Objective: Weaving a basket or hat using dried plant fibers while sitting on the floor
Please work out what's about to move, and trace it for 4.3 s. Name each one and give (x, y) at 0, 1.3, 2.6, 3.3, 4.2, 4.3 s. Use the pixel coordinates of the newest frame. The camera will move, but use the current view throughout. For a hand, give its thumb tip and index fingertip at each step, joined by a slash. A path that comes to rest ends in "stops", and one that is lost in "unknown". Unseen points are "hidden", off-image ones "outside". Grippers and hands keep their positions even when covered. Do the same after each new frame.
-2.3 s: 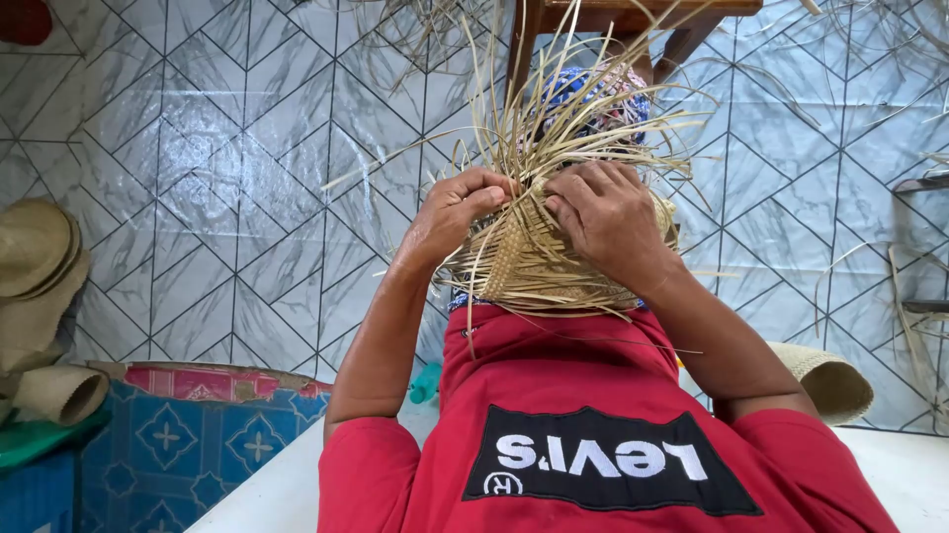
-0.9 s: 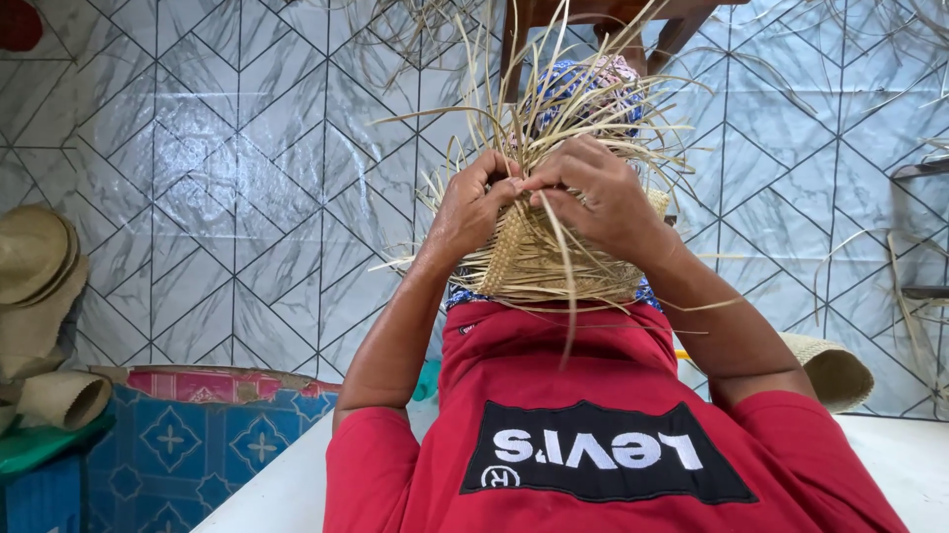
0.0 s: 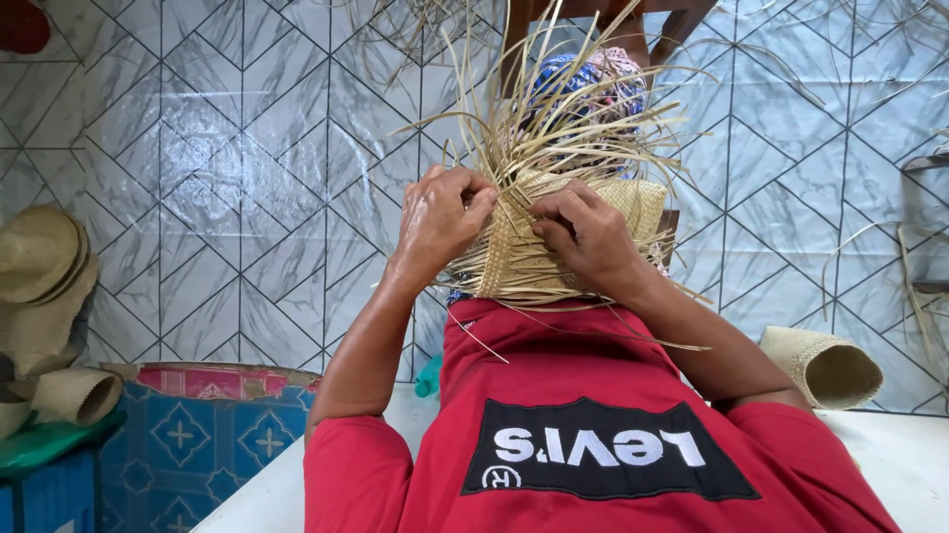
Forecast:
left hand: (492, 195)/(488, 200) (498, 226)/(501, 225) (501, 207)/(510, 198) (513, 214)/(517, 216) (506, 246)/(507, 245) (519, 258)/(518, 252)
right hand: (533, 221)/(534, 211) (524, 225)/(544, 223) (597, 211)/(577, 216) (515, 170)/(517, 161) (566, 236)/(574, 175) (582, 244)/(596, 187)

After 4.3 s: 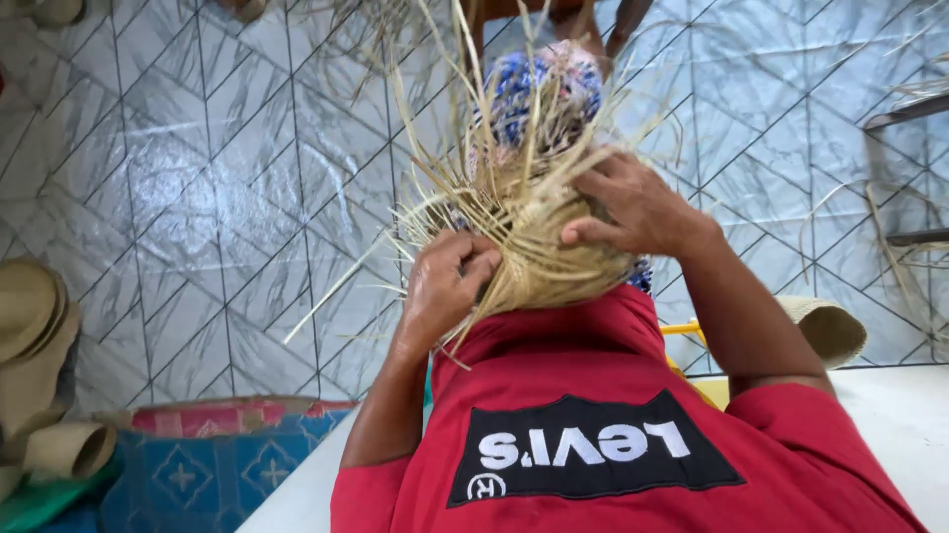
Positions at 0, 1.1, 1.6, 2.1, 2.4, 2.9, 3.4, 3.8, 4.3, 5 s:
partly woven straw piece with loose fibers: (537, 240) (574, 218) (574, 224) (575, 225) (577, 225) (576, 222) (581, 224) (580, 225) (570, 236) (566, 240)
left hand: (497, 260)/(497, 253) (517, 167)/(521, 189) (512, 169)/(516, 195) (515, 171)/(518, 194) (517, 171)/(517, 194) (513, 172)/(516, 198) (525, 173)/(525, 196) (525, 179)/(525, 201) (510, 213)/(507, 202) (521, 226)/(514, 223)
right hand: (557, 239)/(566, 181) (595, 182)/(597, 146) (592, 191)/(597, 152) (591, 191)/(597, 152) (593, 191)/(600, 152) (592, 189)/(599, 149) (597, 192)/(607, 153) (598, 193)/(607, 155) (595, 206)/(610, 165) (576, 238)/(606, 187)

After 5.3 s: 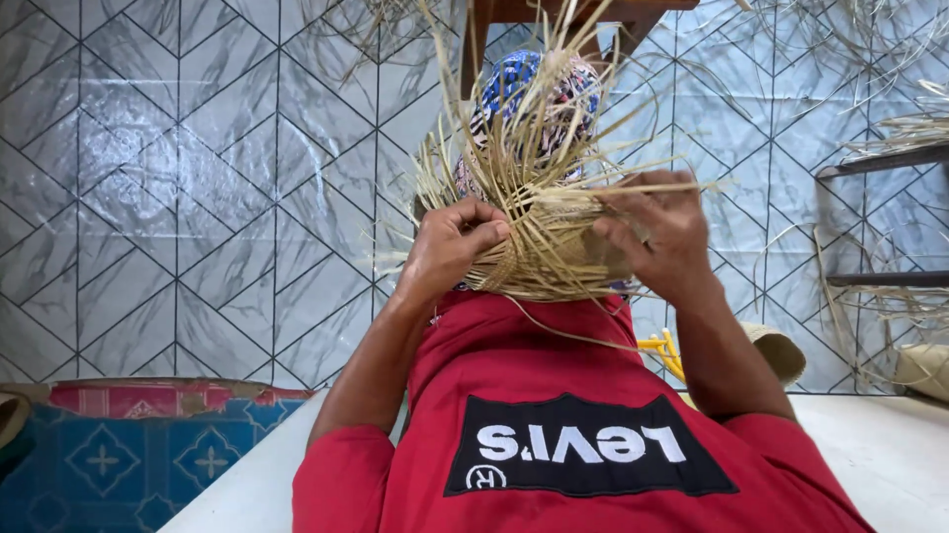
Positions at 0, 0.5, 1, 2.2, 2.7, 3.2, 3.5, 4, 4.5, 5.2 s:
partly woven straw piece with loose fibers: (546, 237) (545, 235) (550, 237) (554, 185) (570, 228) (561, 232) (557, 228) (534, 226) (545, 246) (557, 232)
left hand: (507, 234)/(506, 228) (501, 226)/(503, 224) (496, 224)/(499, 220) (557, 112)/(560, 119) (505, 229)/(506, 231) (497, 229)/(492, 228) (493, 224)/(490, 219) (486, 218)/(485, 210) (494, 231)/(493, 227) (508, 220)/(509, 213)
right hand: (595, 218)/(604, 196) (537, 188)/(540, 172) (555, 233)/(562, 227) (652, 223)/(645, 184) (673, 233)/(668, 211) (727, 218)/(731, 198) (545, 260)/(533, 247) (513, 220)/(523, 193) (553, 218)/(567, 201) (561, 277)/(559, 274)

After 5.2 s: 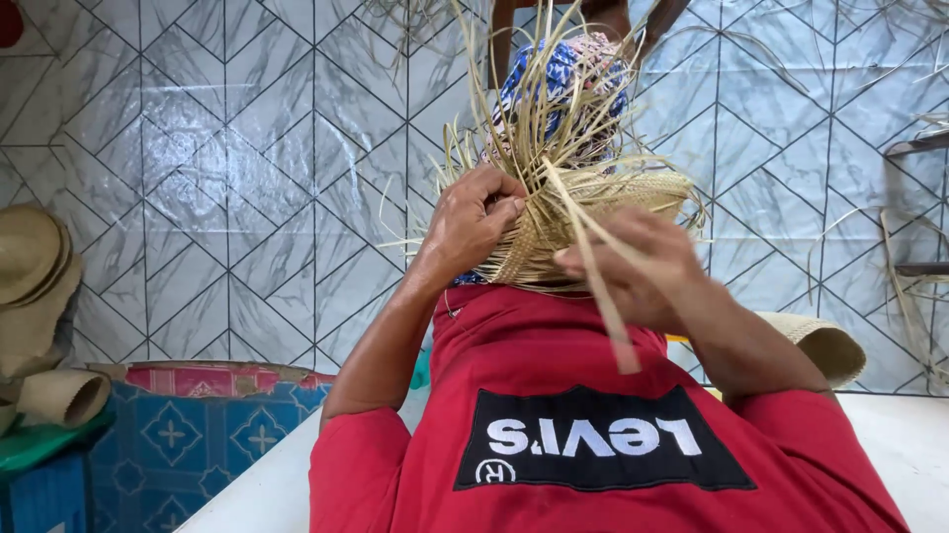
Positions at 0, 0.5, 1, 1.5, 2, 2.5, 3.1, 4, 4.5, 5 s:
partly woven straw piece with loose fibers: (571, 219) (577, 217) (566, 226) (566, 230) (569, 230) (566, 231) (560, 230) (558, 226) stops
left hand: (521, 205)/(523, 199) (520, 194)/(524, 193) (524, 194)/(527, 190) (526, 198)/(529, 195) (536, 195)/(528, 197) (525, 198)/(520, 201) (513, 196)/(511, 199) (505, 169)/(514, 192) (514, 155)/(507, 171) (513, 161)/(513, 173)
right hand: (572, 267)/(570, 264) (529, 266)/(504, 213) (543, 218)/(541, 222) (537, 183)/(546, 185) (541, 171)/(562, 178) (565, 150)/(571, 161) (553, 158)/(557, 163) (555, 171)/(557, 170) (544, 155)/(548, 148) (547, 155)/(547, 148)

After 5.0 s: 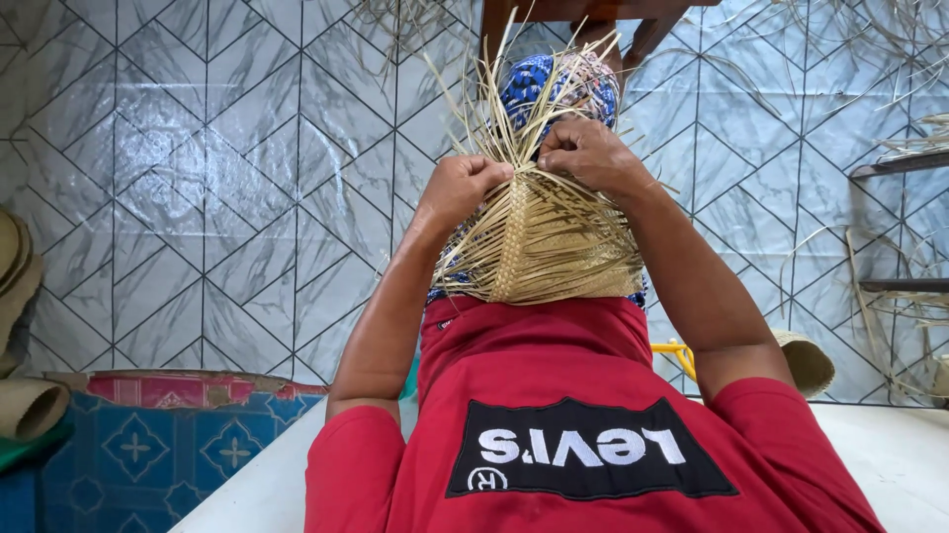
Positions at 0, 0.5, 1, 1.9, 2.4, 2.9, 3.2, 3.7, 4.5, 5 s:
partly woven straw piece with loose fibers: (546, 234) (544, 248) (589, 256) (586, 251) (584, 246) (585, 248) (580, 245) (594, 234) (585, 240) (583, 234)
left hand: (508, 174)/(507, 185) (520, 225)/(520, 223) (552, 278)/(542, 277) (545, 254)/(535, 249) (531, 254)/(523, 252) (536, 247)/(528, 252) (522, 241)/(512, 251) (526, 218)/(520, 225) (536, 219)/(532, 223) (535, 217)/(536, 220)
right hand: (540, 168)/(540, 161) (550, 200)/(557, 191) (576, 253)/(589, 247) (569, 234)/(590, 232) (566, 224)/(591, 228) (563, 222)/(589, 227) (611, 200)/(618, 198) (852, 222)/(801, 211) (534, 192)/(557, 195) (545, 248)/(559, 260)

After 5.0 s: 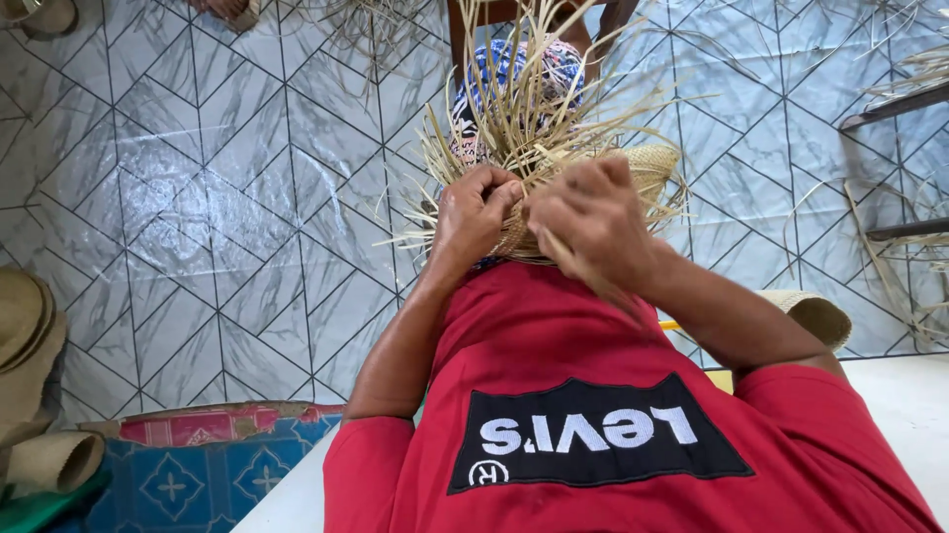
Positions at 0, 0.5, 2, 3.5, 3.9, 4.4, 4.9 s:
left hand: (517, 191)/(518, 194) (510, 178)/(507, 187) (530, 200)/(524, 206) (512, 195)/(514, 196) (523, 210)/(511, 218) (513, 203)/(503, 209) (516, 195)/(502, 201)
right hand: (524, 215)/(541, 226) (580, 273)/(560, 261) (534, 168)/(535, 169) (529, 212)/(549, 214) (510, 181)/(523, 188) (540, 192)/(524, 178) (505, 182)/(520, 160)

